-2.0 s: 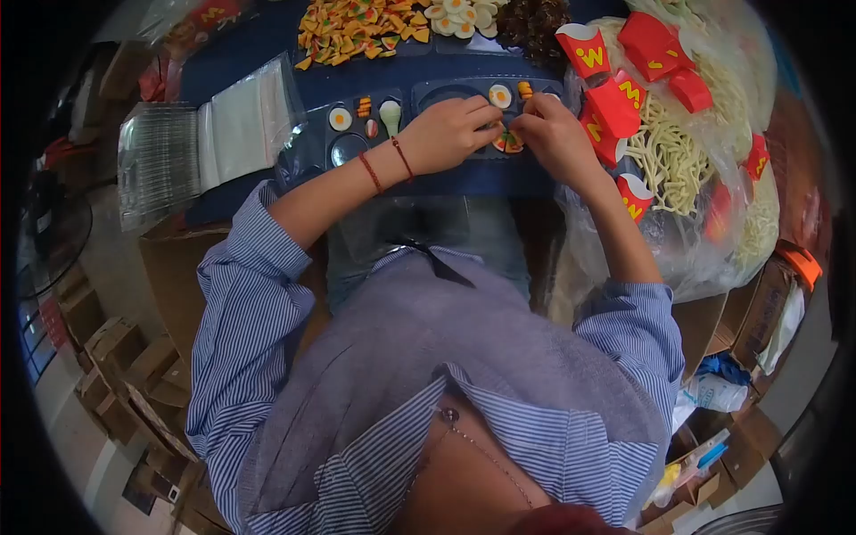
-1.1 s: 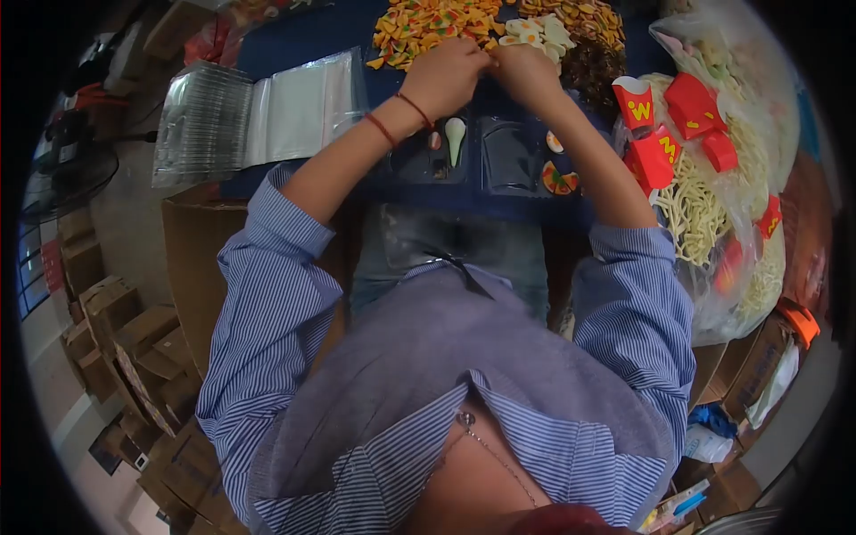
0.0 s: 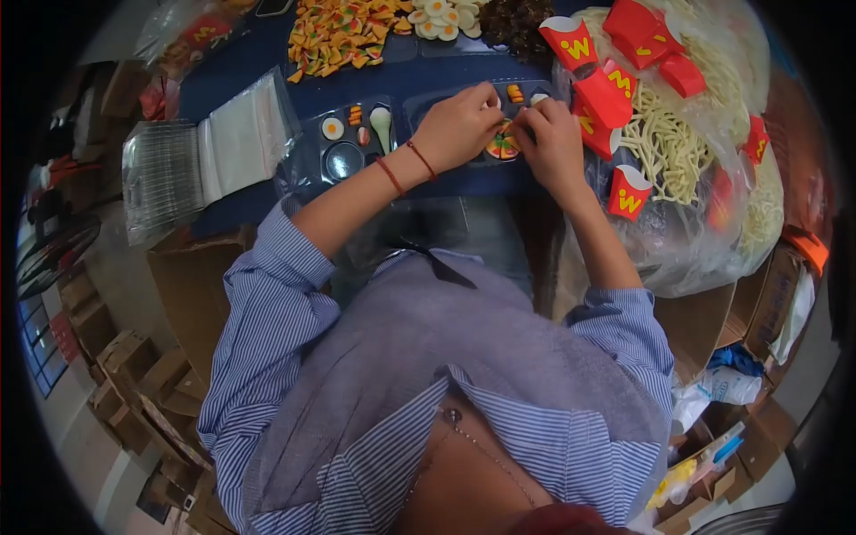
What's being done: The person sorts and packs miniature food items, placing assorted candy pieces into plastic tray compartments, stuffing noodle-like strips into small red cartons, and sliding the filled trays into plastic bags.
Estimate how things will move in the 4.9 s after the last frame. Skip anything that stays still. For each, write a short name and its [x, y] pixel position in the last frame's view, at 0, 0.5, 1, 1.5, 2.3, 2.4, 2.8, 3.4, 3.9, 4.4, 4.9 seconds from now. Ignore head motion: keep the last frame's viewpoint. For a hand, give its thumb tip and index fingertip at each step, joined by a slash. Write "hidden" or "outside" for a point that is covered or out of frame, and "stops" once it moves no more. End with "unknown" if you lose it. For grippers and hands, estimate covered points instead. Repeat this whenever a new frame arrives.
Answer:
miniature pizza slice: hidden hidden hidden [339, 61] [329, 177] [329, 179] [330, 181] [324, 188] stops
miniature pizza slice: hidden hidden hidden [368, 55] [346, 130] [343, 140] [335, 181] stops
miniature pizza slice: hidden hidden hidden hidden hidden hidden hidden hidden [276, 127] [311, 167] [331, 174]
miniature pizza slice: hidden hidden hidden hidden [338, 88] [338, 88] [338, 88] [340, 92] [341, 96] [351, 149] [347, 173]
left hand: [497, 128]/[497, 117] [484, 154]/[496, 135] [373, 96]/[370, 77] [332, 64]/[341, 58] [332, 197]/[328, 185] [330, 199]/[328, 186] [327, 198]/[330, 189] [289, 80]/[287, 74] [267, 128]/[281, 116] [303, 172]/[301, 165] [326, 174]/[329, 167]
right hand: [516, 124]/[521, 117] [512, 163]/[512, 130] [431, 102]/[425, 81] [379, 52]/[374, 46] [350, 180]/[341, 173] [351, 181]/[342, 175] [358, 190]/[343, 182] [357, 79]/[370, 70] [346, 94]/[344, 89] [355, 143]/[357, 139] [355, 168]/[356, 161]

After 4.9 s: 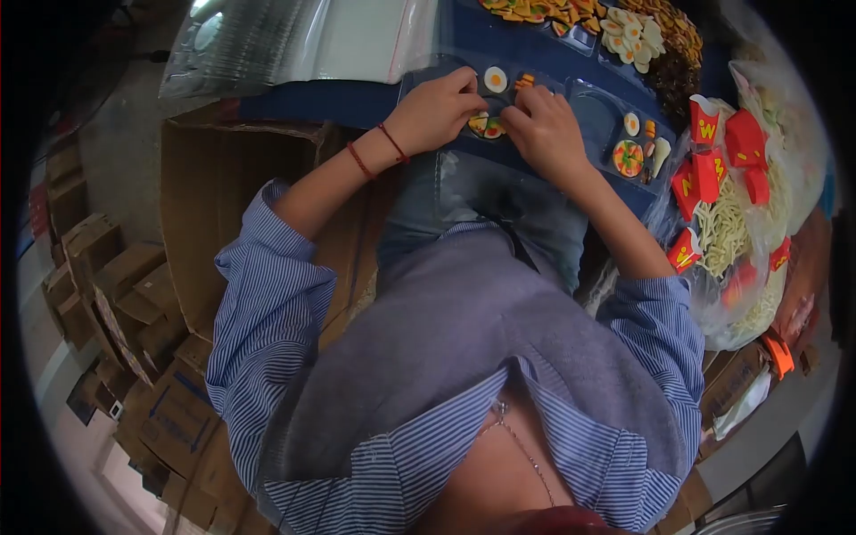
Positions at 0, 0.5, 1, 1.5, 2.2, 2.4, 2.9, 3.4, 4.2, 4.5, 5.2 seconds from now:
miniature pizza slice: hidden hidden [544, 39] [499, 111] [504, 110] [504, 108] [505, 103] [505, 103] hidden hidden hidden
left hand: [473, 113]/[480, 108] [487, 83]/[488, 73] [524, 22]/[521, 11] [488, 108]/[484, 99] [488, 106]/[486, 97] [485, 104]/[484, 96] [477, 130]/[487, 113] [467, 151]/[491, 117] [472, 140]/[493, 100] [623, 214]/[645, 207] [712, 216]/[712, 208]
right hand: [509, 123]/[515, 117] [545, 21]/[556, 21] [554, 37]/[550, 29] [511, 113]/[511, 107] [529, 130]/[523, 122] [518, 120]/[511, 115] [607, 255]/[626, 251] [549, 178]/[569, 129] [519, 157]/[530, 120] [711, 241]/[710, 237] [715, 239]/[715, 238]

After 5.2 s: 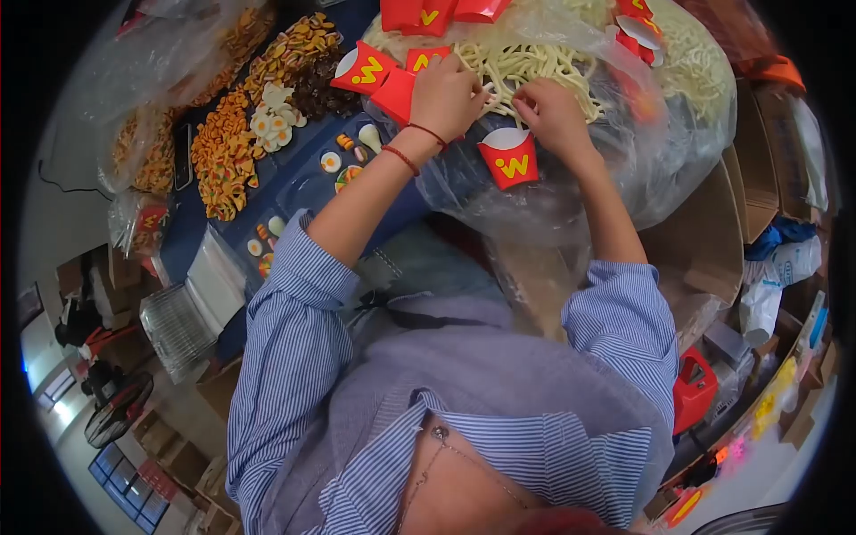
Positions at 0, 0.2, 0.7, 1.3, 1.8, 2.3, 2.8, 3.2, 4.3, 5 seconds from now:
red fry carton: [364, 70] [364, 70] [364, 70] [364, 70] [364, 70] [364, 70] [364, 70] [364, 70] [308, 111] [269, 278]
bunch of pale toy fries: hidden hidden [510, 96] [544, 104] [509, 88] [513, 99] [539, 105] [523, 117] [452, 27] [213, 245]
left hand: [484, 96]/[475, 92] [503, 96]/[488, 91] [488, 76]/[476, 74] [488, 100]/[489, 95] [503, 52]/[487, 51] [484, 58]/[467, 57] [463, 73]/[458, 70] [490, 77]/[478, 72] [288, 140]/[284, 136] [258, 299]/[272, 274]
right hand: [517, 104]/[521, 101] [527, 94]/[531, 95] [520, 104]/[525, 99] [567, 62]/[557, 73] [504, 91]/[512, 81] [515, 110]/[525, 104] [545, 72]/[539, 92] [532, 97]/[517, 83] [457, 15]/[465, 43] [215, 216]/[231, 232]

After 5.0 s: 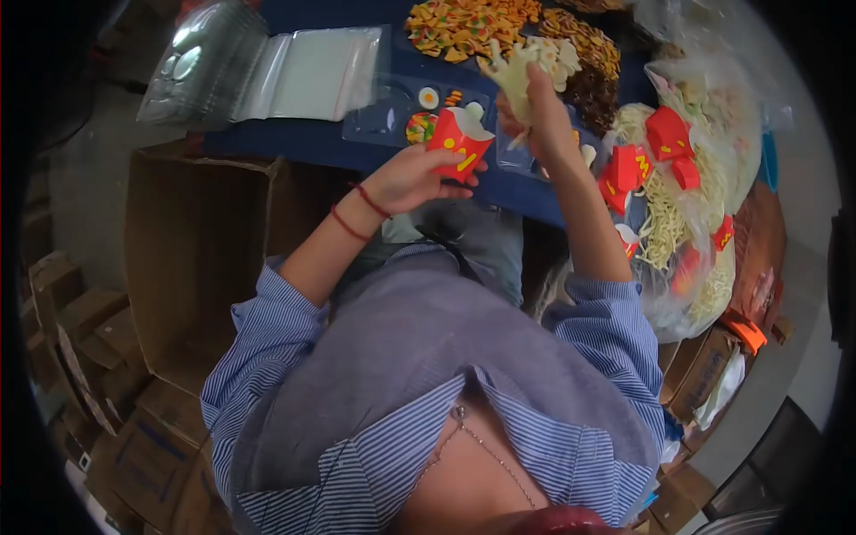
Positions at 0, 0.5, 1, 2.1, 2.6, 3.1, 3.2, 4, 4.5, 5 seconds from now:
red fry carton: [459, 144] [426, 126] [389, 118] stops
bunch of pale toy fries: [512, 78] [429, 86] [392, 91] [380, 90] [387, 95] [394, 94] stops
bunch of pale toy fries: hidden hidden hidden hidden hidden hidden hidden [682, 248] [668, 237] [672, 227]
left hand: [458, 152]/[479, 149] [425, 141]/[453, 128] [393, 126]/[424, 112] [383, 102]/[372, 74] [391, 103]/[378, 73] [639, 223]/[645, 218] [649, 220]/[651, 214] [641, 218]/[643, 212] [658, 213]/[658, 204] [667, 211]/[663, 203]
right hand: [526, 65]/[489, 79] [445, 109]/[442, 96] [425, 90]/[418, 87] [410, 110]/[406, 99] [528, 174]/[534, 162] [650, 236]/[649, 228] [649, 230]/[649, 222] [684, 244]/[679, 240] [665, 235]/[662, 240] [670, 224]/[676, 212]

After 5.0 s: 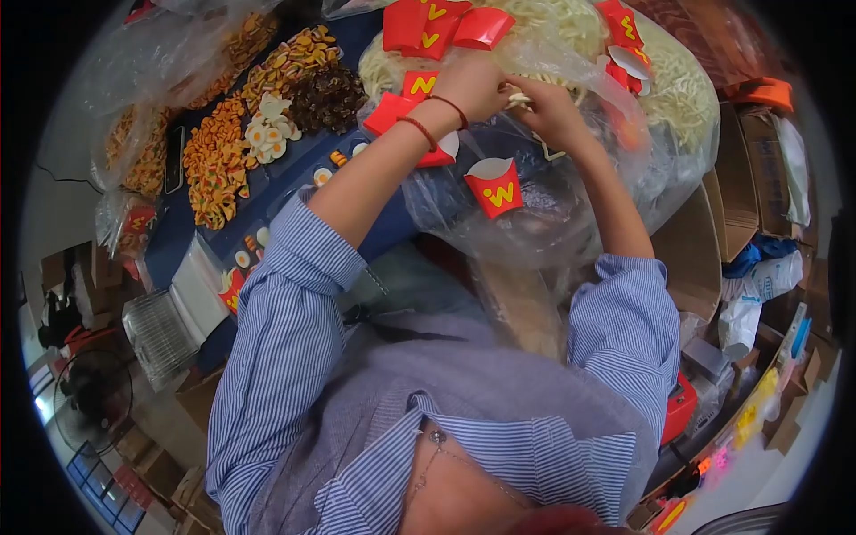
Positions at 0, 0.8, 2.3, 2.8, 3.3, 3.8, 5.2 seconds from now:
red fry carton: [495, 187] [495, 187] [506, 187] [478, 173] [487, 183] [372, 200] [294, 227]
bunch of pale toy fries: [520, 102] [514, 105] [528, 144] [484, 144] [442, 168] [384, 203] [283, 213]
left hand: [502, 91]/[491, 87] [484, 99]/[477, 95] [505, 200]/[494, 172] [481, 211]/[458, 165] [486, 202]/[461, 151] [399, 219]/[323, 186] [304, 230]/[252, 221]
right hand: [513, 103]/[504, 82] [516, 111]/[521, 108] [522, 106]/[508, 101] [489, 140]/[486, 117] [484, 177]/[473, 172] [390, 190]/[385, 157] [303, 205]/[302, 196]

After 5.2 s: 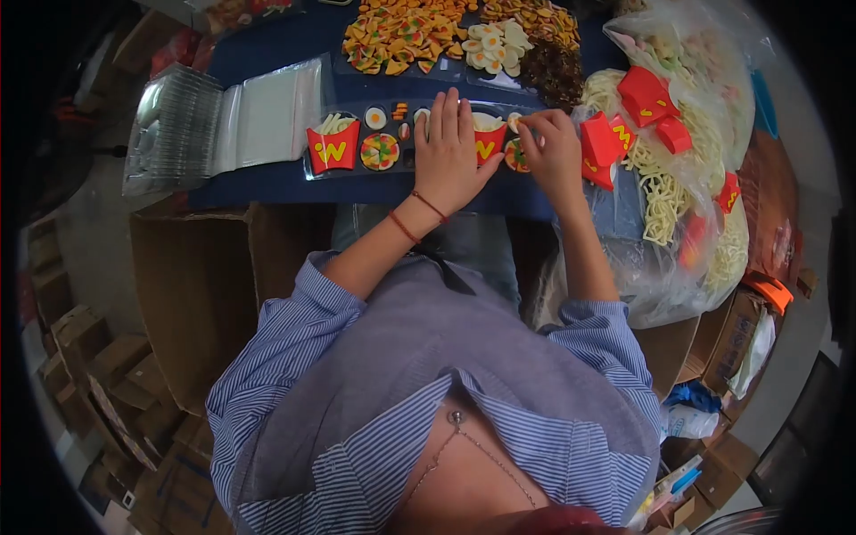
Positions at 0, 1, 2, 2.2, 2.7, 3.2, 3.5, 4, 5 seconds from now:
clear plastic tray lid: hidden hidden [386, 277] [386, 262] [376, 149] [350, 141] [350, 144] [360, 154] [358, 164]
clear plastic tray lid: hidden hidden [430, 278] [457, 258] [492, 139] [506, 147] stops
left hand: [497, 151]/[464, 101] [411, 231]/[414, 216] [420, 269]/[419, 273] [412, 240]/[408, 236] [366, 151]/[343, 145] [352, 105]/[338, 97] [303, 133]/[294, 125] [348, 184]/[343, 128] [295, 118]/[274, 118]
right hand: [515, 133]/[516, 125] [433, 252]/[440, 225] [445, 278]/[431, 267] [449, 310]/[438, 302] [518, 122]/[504, 103] [366, 168]/[347, 117] [376, 177]/[360, 119] [383, 185]/[367, 126] [361, 202]/[323, 147]

